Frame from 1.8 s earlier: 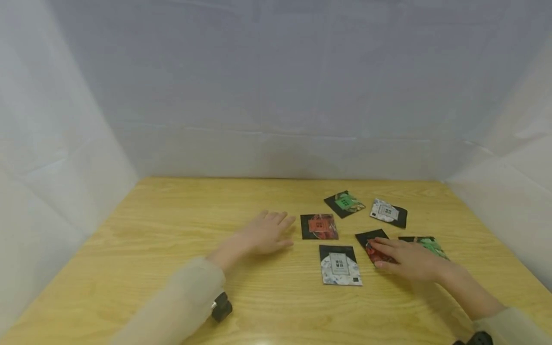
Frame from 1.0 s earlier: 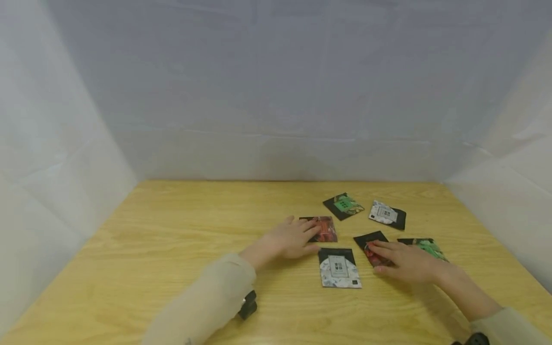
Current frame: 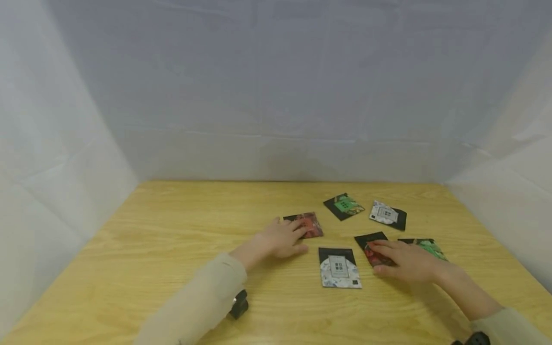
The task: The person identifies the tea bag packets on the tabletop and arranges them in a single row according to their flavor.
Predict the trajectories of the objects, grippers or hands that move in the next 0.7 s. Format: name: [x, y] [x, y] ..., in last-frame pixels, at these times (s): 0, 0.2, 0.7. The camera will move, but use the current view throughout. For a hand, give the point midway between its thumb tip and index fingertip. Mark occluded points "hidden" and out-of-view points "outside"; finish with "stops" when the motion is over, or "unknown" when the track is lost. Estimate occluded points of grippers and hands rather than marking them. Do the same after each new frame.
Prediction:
red and black tea packet: [304, 226] [296, 225] [273, 224]
left hand: [301, 235] [294, 233] [272, 232]

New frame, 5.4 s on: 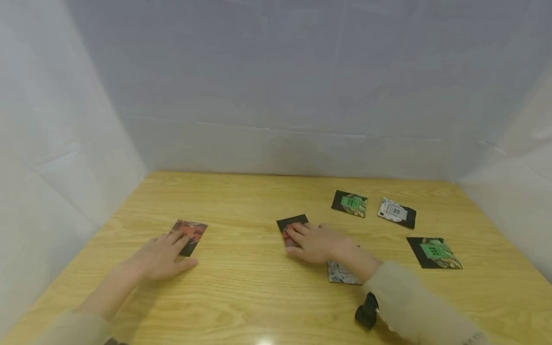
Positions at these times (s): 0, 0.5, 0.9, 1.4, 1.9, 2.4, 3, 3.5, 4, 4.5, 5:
red and black tea packet: [297, 231] [276, 236] [274, 239] [260, 241] [251, 242] [247, 241] [243, 241] [244, 242] [242, 243] [242, 244] [236, 242]
right hand: [279, 237] [259, 240] [257, 245] [244, 246] [243, 245] [243, 249] [242, 249] [236, 254] [233, 261] [242, 247] [234, 249]

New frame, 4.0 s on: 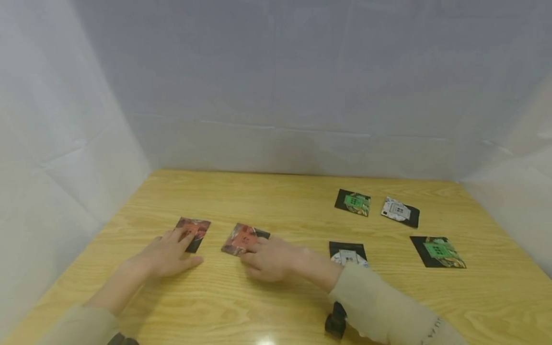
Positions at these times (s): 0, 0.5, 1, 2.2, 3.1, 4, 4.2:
red and black tea packet: [246, 241] [246, 242] [240, 240] [232, 238] stops
right hand: [237, 259] [245, 245] [238, 247] [225, 244] [227, 239] [298, 208] [319, 204]

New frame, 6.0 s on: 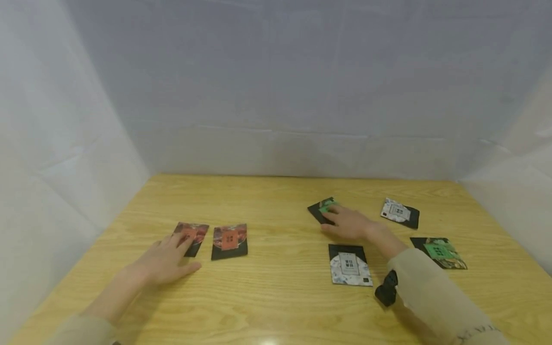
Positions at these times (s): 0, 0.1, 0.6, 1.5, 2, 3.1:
green and black tea packet: [326, 211] [322, 212] [312, 224] [288, 235] [274, 242] [273, 240]
right hand: [313, 217] [311, 220] [303, 232] unknown

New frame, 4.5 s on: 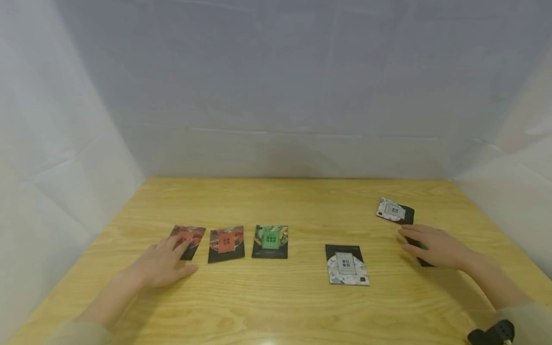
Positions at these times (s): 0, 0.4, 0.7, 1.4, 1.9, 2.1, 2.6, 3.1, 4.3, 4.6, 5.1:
green and black tea packet: [433, 251] [433, 251] [433, 251] [408, 248] [375, 233] [363, 228] [348, 222] [335, 221] [313, 229] [315, 234] [319, 241]
right hand: [388, 237] [419, 253] [423, 261] [399, 257] [369, 242] [358, 236] [342, 230] [328, 231] [307, 238] [309, 242] [316, 251]

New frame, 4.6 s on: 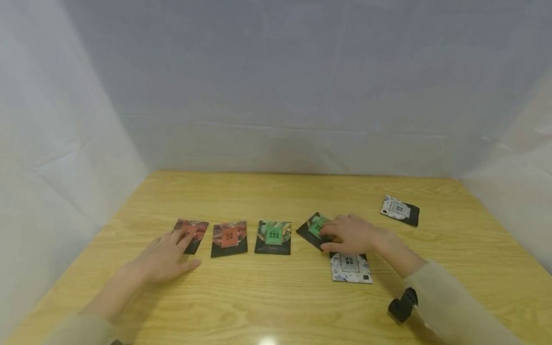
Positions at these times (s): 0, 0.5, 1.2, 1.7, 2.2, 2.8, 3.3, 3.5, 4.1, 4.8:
green and black tea packet: [318, 231] [323, 239] [324, 243] [324, 244] [319, 241] stops
white and black tea packet: [350, 263] [350, 263] [354, 261] [356, 261] [356, 261] [356, 261] [356, 261] [356, 261] [356, 261] [369, 251]
right hand: [312, 239] [319, 249] [324, 253] [322, 253] [316, 250] [315, 248] [315, 247] [319, 240] [347, 264] [359, 263]

